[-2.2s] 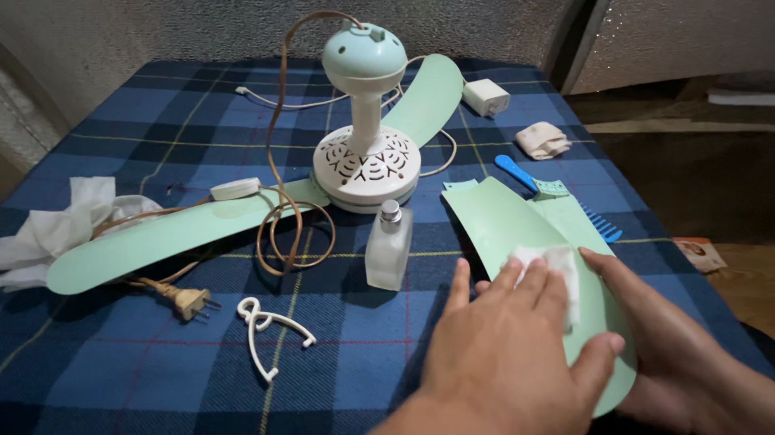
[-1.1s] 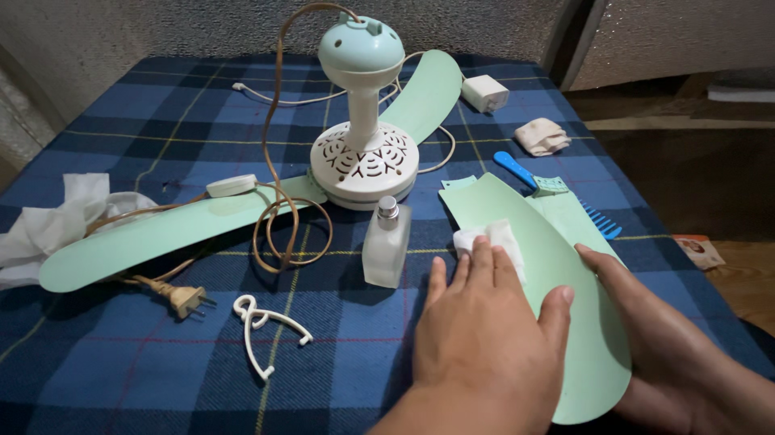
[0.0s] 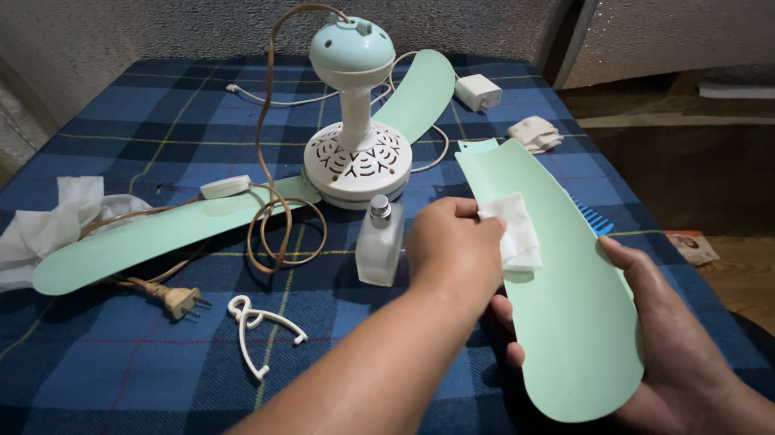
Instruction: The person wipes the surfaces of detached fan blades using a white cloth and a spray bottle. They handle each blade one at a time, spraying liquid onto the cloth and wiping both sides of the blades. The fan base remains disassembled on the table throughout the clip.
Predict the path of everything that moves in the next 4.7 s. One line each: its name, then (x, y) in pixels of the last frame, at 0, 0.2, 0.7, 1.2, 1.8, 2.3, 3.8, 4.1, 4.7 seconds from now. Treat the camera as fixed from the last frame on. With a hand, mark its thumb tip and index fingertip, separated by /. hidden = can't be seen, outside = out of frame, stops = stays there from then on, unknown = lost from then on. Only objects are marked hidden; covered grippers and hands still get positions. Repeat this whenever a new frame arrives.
white wiping cloth: (513, 232) (506, 223) (491, 170) (493, 162) (508, 204) (518, 238) (529, 286) (528, 302) (524, 277)
mint green fan blade: (559, 278) (557, 275) (561, 270) (564, 277) (561, 273) (558, 268) (549, 200) (548, 203) (563, 201)
left hand: (502, 216)/(486, 209) (492, 207)/(482, 207) (478, 162)/(463, 150) (478, 156)/(466, 155) (490, 192)/(486, 197) (499, 226)/(500, 233) (516, 266)/(516, 273) (514, 274)/(504, 285) (514, 255)/(519, 263)
right hand: (606, 255)/(538, 268) (596, 240)/(523, 255) (608, 246)/(536, 245) (609, 252)/(545, 246) (601, 248)/(532, 258) (602, 242)/(524, 254) (603, 188)/(588, 215) (602, 189)/(580, 209) (624, 210)/(584, 234)

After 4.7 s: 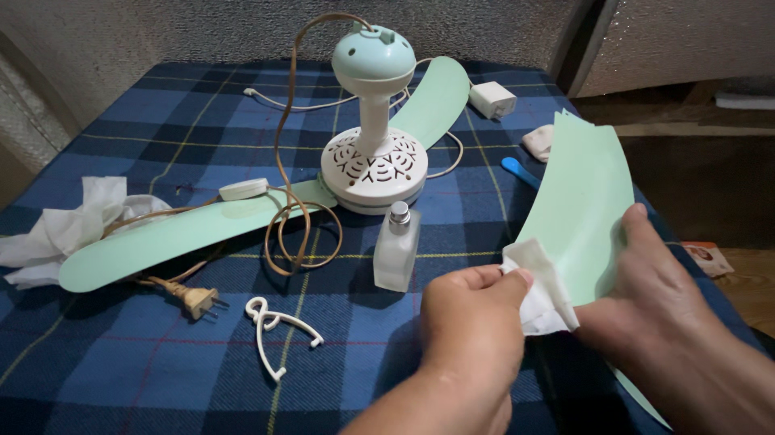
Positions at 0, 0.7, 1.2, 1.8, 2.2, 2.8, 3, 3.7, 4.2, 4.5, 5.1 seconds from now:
white wiping cloth: (540, 288) (539, 281) (528, 286) (578, 283) (521, 266) (534, 277) (532, 275) (525, 240) (540, 248) (538, 241) (506, 233)
mint green fan blade: (579, 211) (587, 199) (609, 174) (630, 152) (564, 156) (545, 197) (536, 206) (543, 231) (551, 236) (558, 221) (577, 216)
left hand: (530, 266)/(535, 274) (518, 262)/(531, 270) (504, 264)/(509, 270) (568, 275)/(557, 236) (520, 252)/(516, 246) (518, 251)/(529, 261) (518, 250)/(528, 254) (512, 219)/(515, 227) (528, 227)/(531, 229) (517, 229)/(511, 227) (483, 228)/(497, 216)
right hand: (642, 222)/(600, 246) (658, 189)/(558, 187) (678, 149)/(589, 182) (606, 143)/(570, 198) (556, 193)/(554, 230) (563, 249)/(569, 220) (578, 261)/(575, 221) (596, 269)/(593, 237) (592, 238)/(598, 237) (581, 235)/(585, 234) (605, 227)/(613, 239)

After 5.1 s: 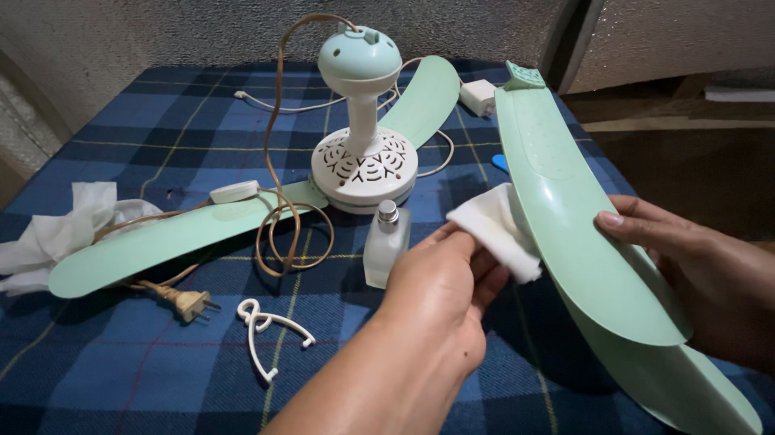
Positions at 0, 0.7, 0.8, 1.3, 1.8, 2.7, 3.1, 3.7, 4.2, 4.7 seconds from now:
white wiping cloth: (496, 230) (528, 244) (528, 247) (519, 262) (532, 254) (494, 196) (500, 215) (508, 234) (536, 275) (510, 198)
mint green fan blade: (567, 211) (541, 215) (539, 218) (527, 222) (543, 232) (586, 290) (593, 293) (584, 296) (581, 291) (588, 272)
left hand: (473, 224)/(487, 213) (520, 233)/(526, 226) (522, 234)/(525, 230) (530, 235)/(529, 233) (535, 221)/(533, 224) (496, 167)/(493, 171) (514, 191)/(505, 194) (523, 212)/(519, 215) (549, 247)/(551, 251) (514, 164)/(504, 181)
right hand: (594, 221)/(603, 233) (566, 231)/(570, 230) (564, 234)/(566, 231) (557, 249)/(560, 237) (567, 235)/(571, 239) (598, 289)/(603, 288) (592, 292)/(600, 292) (587, 285)/(600, 287) (584, 279)/(586, 281) (598, 258)/(604, 266)

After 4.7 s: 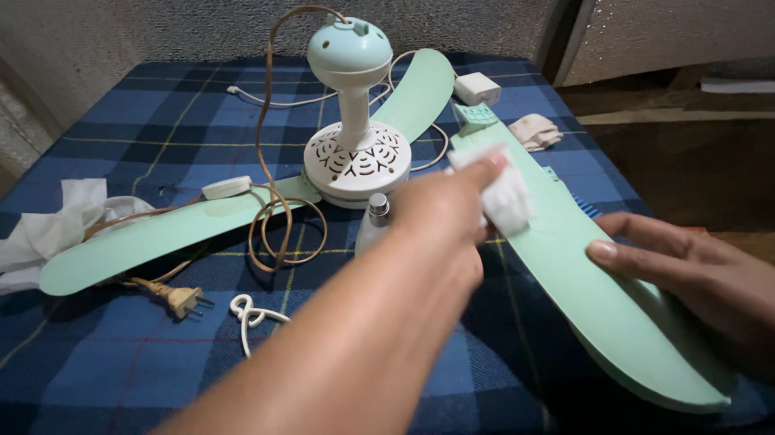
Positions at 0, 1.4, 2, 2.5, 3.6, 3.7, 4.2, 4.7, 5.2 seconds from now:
white wiping cloth: (496, 188) (518, 252) (520, 258) (448, 261) (448, 252) (448, 251) (438, 256) (374, 279) (376, 275)
mint green fan blade: (572, 260) (611, 210) (582, 208) (590, 212) (565, 226) stops
mint green fan blade: (559, 193) (559, 193) (566, 316) (484, 286) (489, 287) (490, 284) (480, 282) (475, 285) (469, 290)
frosted glass spray bottle: (373, 227) (373, 227) (373, 227) (357, 230) stops
white plastic hanging clip: (254, 321) (254, 321) (254, 321) (254, 321) (254, 321) (254, 321) (254, 321) (254, 321) (217, 311)
left hand: (500, 154)/(491, 171) (509, 236)/(522, 237) (518, 247)/(524, 244) (443, 247)/(459, 248) (443, 238)/(456, 239) (443, 238)/(458, 236) (434, 243)/(451, 241) (374, 263)/(374, 271) (370, 272)/(361, 255)
right hand: (585, 247)/(591, 255) (629, 209)/(636, 222) (601, 199)/(602, 224) (597, 204)/(620, 218) (546, 224)/(539, 229) (524, 225)/(517, 236) (498, 245)/(497, 248) (496, 251)/(508, 246) (482, 252)/(491, 242)

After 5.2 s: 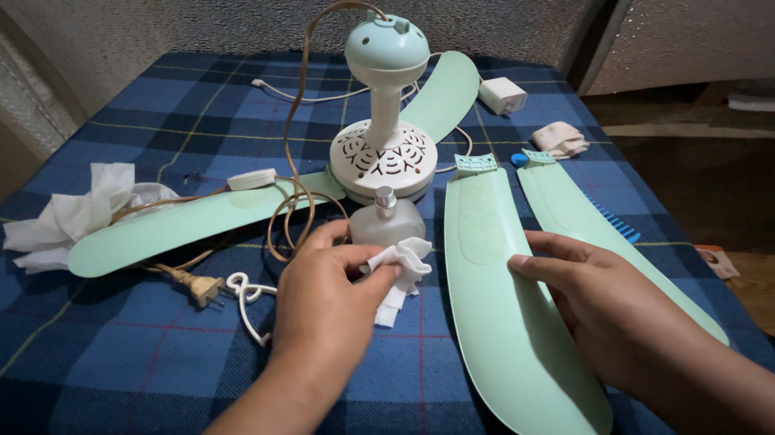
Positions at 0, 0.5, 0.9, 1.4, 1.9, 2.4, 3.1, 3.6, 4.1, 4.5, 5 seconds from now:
white wiping cloth: (400, 274) (350, 255) (343, 261) (441, 229) (453, 214) (476, 224) (453, 196) (476, 198) (483, 214) (503, 272) (502, 235)
mint green fan blade: (506, 296) (506, 299) (505, 291) (530, 291) (523, 295) (517, 298) (514, 299) (525, 302) (525, 298) (537, 298) (533, 278)
frosted glass spray bottle: (386, 226) (331, 211) (335, 216) stops
white plastic hanging clip: (248, 298) (217, 283) (228, 278) stops
tan power cord with plug: (300, 217) (266, 207) (262, 211) stops
left hand: (395, 271)/(386, 254) (347, 248)/(330, 234) (340, 263)/(324, 250) (427, 211)/(439, 256) (405, 172)/(466, 200) (468, 213)/(468, 215) (451, 167)/(460, 182) (477, 179)/(481, 183) (481, 196)/(488, 203) (497, 250)/(507, 260) (498, 207)/(509, 225)
right hand: (509, 258)/(516, 249) (518, 265)/(537, 258) (520, 262)/(531, 258) (533, 234)/(525, 275) (526, 247)/(524, 275) (513, 254)/(508, 270) (511, 253)/(516, 274) (521, 256)/(517, 272) (531, 261)/(527, 273) (538, 240)/(528, 255) (542, 215)/(536, 238)

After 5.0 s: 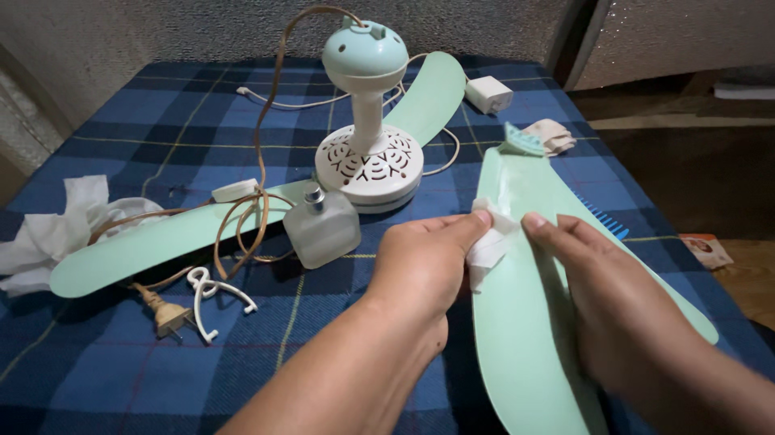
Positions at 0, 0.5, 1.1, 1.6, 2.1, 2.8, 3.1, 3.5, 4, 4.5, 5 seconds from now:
white wiping cloth: (490, 242) (501, 280) (456, 283) (472, 250) (484, 250) (521, 251) (495, 219) (514, 235) (509, 242) (507, 225) (514, 241)
mint green fan blade: (523, 284) (541, 252) (534, 234) (496, 303) (539, 316) (548, 316) (545, 320) (550, 324) stops
left hand: (485, 215)/(497, 232) (491, 251)/(507, 272) (456, 251)/(462, 265) (463, 232)/(456, 223) (513, 272)/(495, 241) (533, 291)/(532, 239) (515, 233)/(490, 210) (558, 250)/(525, 230) (527, 257)/(523, 245) (525, 228)/(519, 230) (541, 256)/(524, 242)
right hand: (529, 220)/(525, 242) (566, 188)/(557, 223) (568, 177)/(559, 216) (498, 210)/(468, 236) (540, 224)/(501, 248) (546, 233)/(518, 240) (538, 237)/(516, 246) (533, 239)/(514, 248) (531, 238)/(516, 249) (534, 236)/(522, 248) (531, 234)/(522, 247)

